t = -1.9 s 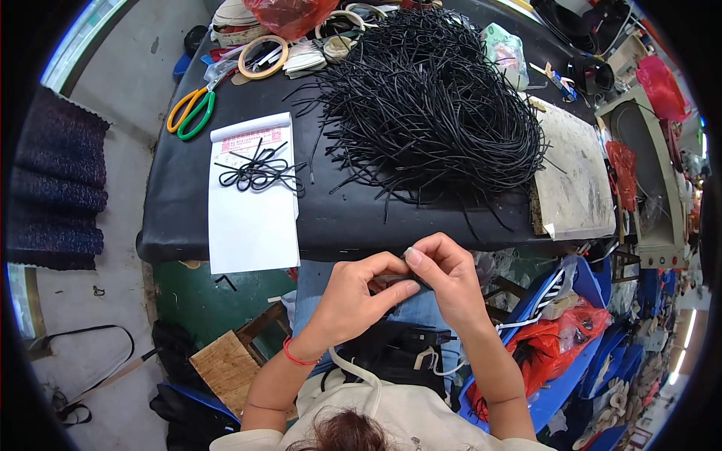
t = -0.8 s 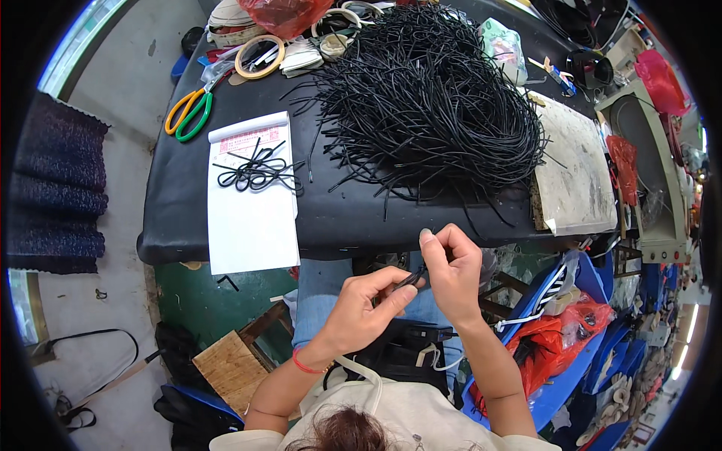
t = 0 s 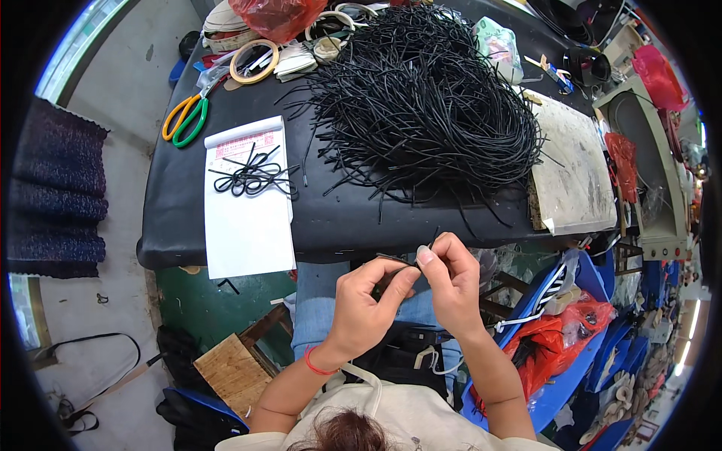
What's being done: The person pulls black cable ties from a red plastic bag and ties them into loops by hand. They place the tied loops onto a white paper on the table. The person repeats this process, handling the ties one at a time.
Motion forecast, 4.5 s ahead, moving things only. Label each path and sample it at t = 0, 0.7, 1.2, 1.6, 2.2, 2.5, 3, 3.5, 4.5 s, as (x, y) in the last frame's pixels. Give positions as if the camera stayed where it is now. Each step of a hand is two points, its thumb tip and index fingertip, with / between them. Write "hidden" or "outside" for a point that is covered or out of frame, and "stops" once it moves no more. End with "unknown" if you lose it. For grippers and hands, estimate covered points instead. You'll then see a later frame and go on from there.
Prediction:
black cord tie: (413, 265) (401, 252) (403, 256) (394, 251) (253, 179) stops
large pile of black cords: (424, 106) (424, 106) (424, 106) (424, 106) (424, 106) (424, 106) (424, 106) (428, 87) (428, 92)
left hand: (412, 274)/(412, 272) (391, 259)/(397, 241) (389, 254)/(399, 245) (382, 249)/(393, 241) (256, 188)/(240, 174) (379, 222)/(378, 205) (431, 217)/(466, 169) (417, 136)/(458, 111) (421, 171)/(439, 120)
right hand: (423, 250)/(430, 268) (423, 250)/(412, 255) (422, 240)/(405, 238) (444, 231)/(406, 240) (452, 195)/(460, 189) (471, 181)/(478, 172) (456, 204)/(467, 179) (454, 163)/(472, 114) (451, 174)/(461, 121)

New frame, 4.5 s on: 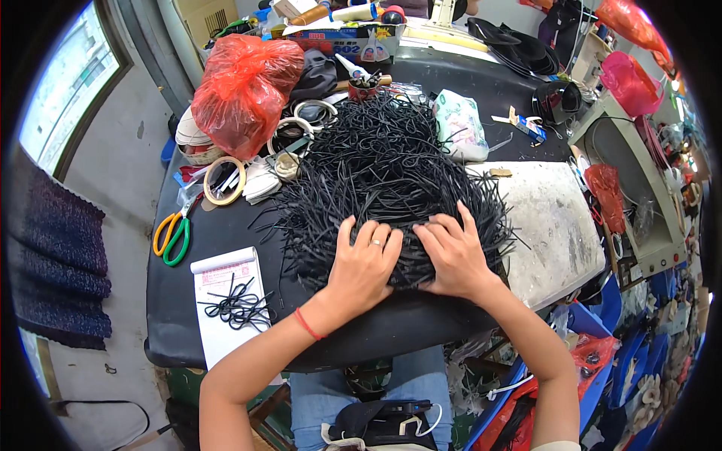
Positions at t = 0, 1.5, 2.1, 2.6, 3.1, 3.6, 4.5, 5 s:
black cord tie: hidden (381, 338) (362, 345) (370, 349) (365, 357) (367, 358) (385, 392) (373, 370)
left hand: (387, 281)/(398, 233) (356, 353)/(362, 341) (360, 351)/(372, 345) (366, 358)/(373, 347) (345, 351)/(351, 342) (366, 366)/(373, 365) (374, 392)/(378, 385) (365, 374)/(371, 359)
right hand: (418, 279)/(421, 228) (415, 330)/(412, 321) (379, 358)/(375, 348) (386, 360)/(383, 351) (388, 366)/(387, 355) (390, 372)/(380, 361) (396, 371)/(389, 368) (386, 386)/(379, 378)

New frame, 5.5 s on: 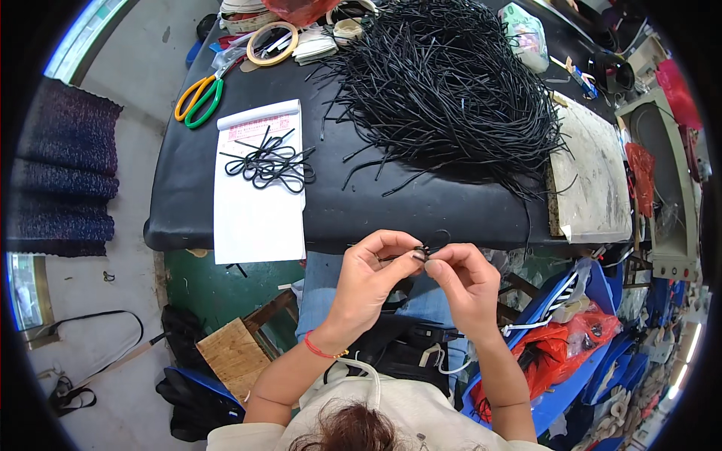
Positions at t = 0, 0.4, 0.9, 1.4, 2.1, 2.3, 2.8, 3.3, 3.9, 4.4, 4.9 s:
black cord tie: (425, 251) (428, 243) (431, 243) (437, 267) (432, 269) (433, 265) (438, 271) (439, 264) (443, 256) (430, 252) (431, 241)
left hand: (414, 256)/(416, 241) (421, 251)/(419, 239) (427, 255)/(408, 234) (436, 281)/(426, 244) (429, 280)/(428, 271) (434, 274)/(433, 255) (435, 279)/(433, 276) (437, 277)/(439, 274) (438, 267)/(436, 265) (428, 257)/(429, 264) (423, 244)/(430, 238)
right hand: (431, 264)/(432, 259) (431, 253)/(439, 255) (431, 245)/(440, 244) (440, 240)/(435, 246) (441, 250)/(439, 263) (444, 244)/(441, 258) (443, 244)/(442, 255) (451, 242)/(453, 261) (453, 232)/(451, 245) (441, 263)/(434, 255) (439, 261)/(432, 249)

